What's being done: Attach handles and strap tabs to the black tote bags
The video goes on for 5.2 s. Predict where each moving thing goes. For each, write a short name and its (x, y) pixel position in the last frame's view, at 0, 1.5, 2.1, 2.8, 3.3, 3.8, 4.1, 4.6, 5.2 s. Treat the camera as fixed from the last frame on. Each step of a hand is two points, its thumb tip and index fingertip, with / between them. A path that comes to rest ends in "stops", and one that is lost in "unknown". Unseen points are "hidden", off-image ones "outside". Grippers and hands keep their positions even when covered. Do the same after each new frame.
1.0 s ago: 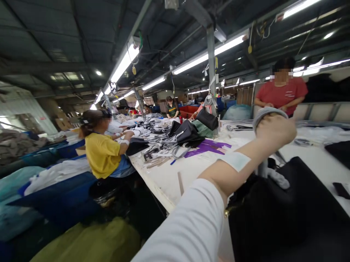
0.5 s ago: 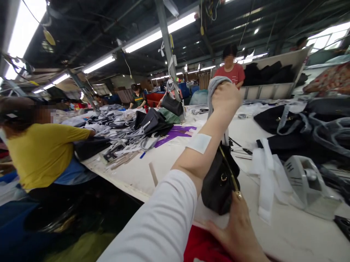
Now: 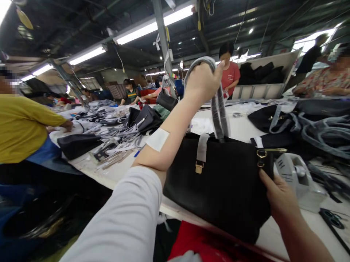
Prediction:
black tote bag: (219, 182) (207, 212) (212, 210) (213, 203) (215, 211) (207, 208) (209, 211) (207, 211) (206, 213)
thin black leather strip: hidden hidden hidden hidden (177, 144) (186, 160) (202, 154) (200, 156) (206, 163)
left hand: (225, 63)/(211, 76) (171, 163)/(174, 170) (193, 202)/(194, 187) (180, 153)/(178, 151) (175, 141)/(177, 146) (184, 150)/(190, 158) (201, 154)/(203, 157) (204, 160)/(203, 159) (206, 167)/(208, 169)
right hand: (257, 172)/(252, 168) (229, 196)/(218, 188) (245, 196)/(244, 195) (247, 199)/(249, 201) (247, 195)/(250, 195) (216, 167)/(211, 166) (217, 169)/(219, 166) (216, 162)/(215, 163) (214, 162)/(215, 166)

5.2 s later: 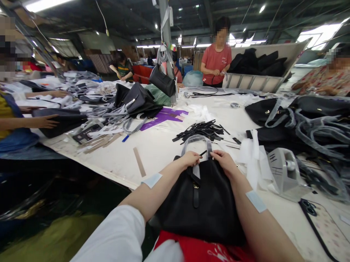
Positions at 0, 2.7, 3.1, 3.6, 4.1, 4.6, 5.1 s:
black tote bag: (198, 202) (201, 179) (201, 204) (204, 200) (205, 196) (206, 191) (213, 178)
thin black leather strip: (202, 154) (219, 177) (219, 169) (225, 166) (226, 169) (222, 166) (223, 167)
left hand: (202, 158)/(204, 160) (215, 174)/(214, 176) (213, 162)/(212, 168) (220, 167)/(221, 169) (224, 172)/(233, 168) (223, 165)/(224, 164) (219, 163)/(221, 164)

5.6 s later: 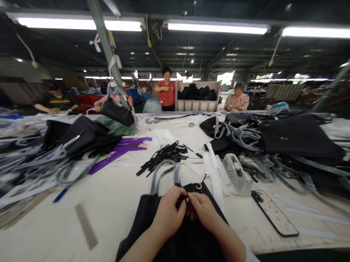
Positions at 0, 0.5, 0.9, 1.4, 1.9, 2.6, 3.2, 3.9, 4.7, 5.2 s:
black tote bag: (175, 229) (176, 248) (178, 249) (176, 248) (176, 244) (177, 243) (175, 247) (174, 240) (173, 242) (174, 245)
thin black leather strip: (186, 199) (186, 203) (185, 201) (189, 218) (186, 220) (189, 217) (187, 201) (178, 189) stops
white wrapping paper strip: hidden hidden hidden hidden hidden hidden (219, 189) (202, 216) (158, 234) (158, 239)
left hand: (184, 200)/(188, 197) (185, 209)/(184, 215) (172, 196)/(174, 199) (177, 195)/(179, 214) (183, 189)/(187, 195) (185, 192)/(188, 196) (192, 205)/(193, 209) (202, 223)/(202, 217) (171, 224)/(165, 234) (176, 222)/(171, 229)
right hand: (189, 193)/(188, 207) (188, 202)/(193, 216) (192, 202)/(195, 218) (192, 226)/(200, 246) (189, 254)/outside (191, 239)/(205, 258) (221, 202)/(221, 200) (204, 211)/(204, 220) (182, 194)/(183, 202) (181, 195)/(183, 203)

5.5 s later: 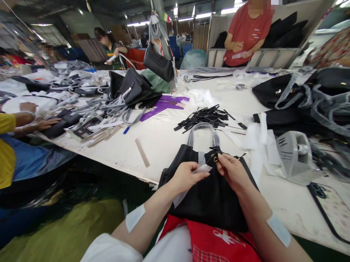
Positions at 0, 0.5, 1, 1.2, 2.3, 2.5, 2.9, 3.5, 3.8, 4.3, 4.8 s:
black tote bag: (208, 189) (205, 190) (202, 192) (202, 192) (201, 175) (201, 173) (203, 179) (205, 189) (202, 193) stops
thin black leather strip: (215, 149) (215, 149) (215, 149) (215, 149) (209, 154) (214, 148) (214, 148) (211, 150) (210, 151) (212, 146) (212, 146)
white wrapping paper strip: (192, 178) (193, 177) (193, 178) (193, 178) (197, 173) (199, 173) (198, 176) (194, 172) (194, 174) (196, 168) (198, 166)
left hand: (209, 174)/(202, 176) (208, 172)/(203, 175) (210, 173)/(204, 176) (211, 174)/(204, 177) (214, 164)/(209, 167) (215, 161)/(210, 167) (216, 153)/(215, 162) (209, 149)/(206, 161) (207, 152)/(207, 161) (209, 147)/(208, 156) (210, 148)/(209, 155)
right hand: (219, 155)/(218, 163) (220, 156)/(222, 165) (222, 156)/(224, 164) (219, 156)/(223, 166) (209, 154)/(212, 161) (213, 146)/(210, 152) (215, 145)/(213, 151) (212, 146)/(214, 151) (210, 146)/(212, 149) (212, 146)/(213, 149) (212, 148)/(211, 147)

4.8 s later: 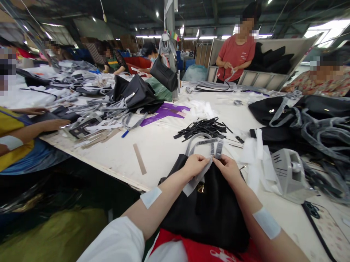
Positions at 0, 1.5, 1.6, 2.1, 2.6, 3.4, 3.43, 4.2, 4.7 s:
black tote bag: (203, 205) (201, 200) (202, 198) (210, 191) (210, 192) (209, 190) (209, 190) (203, 202) (199, 202)
piece of clear tape: hidden hidden hidden hidden (307, 181) (309, 196) (308, 197) (224, 161) (210, 164)
right hand: (213, 159)/(211, 158) (210, 162)/(210, 166) (210, 161)/(210, 165) (280, 165)/(278, 165) (310, 181)/(309, 186) (310, 199)/(308, 202) (310, 199)/(308, 201) (228, 161)/(226, 164) (210, 162)/(211, 169)

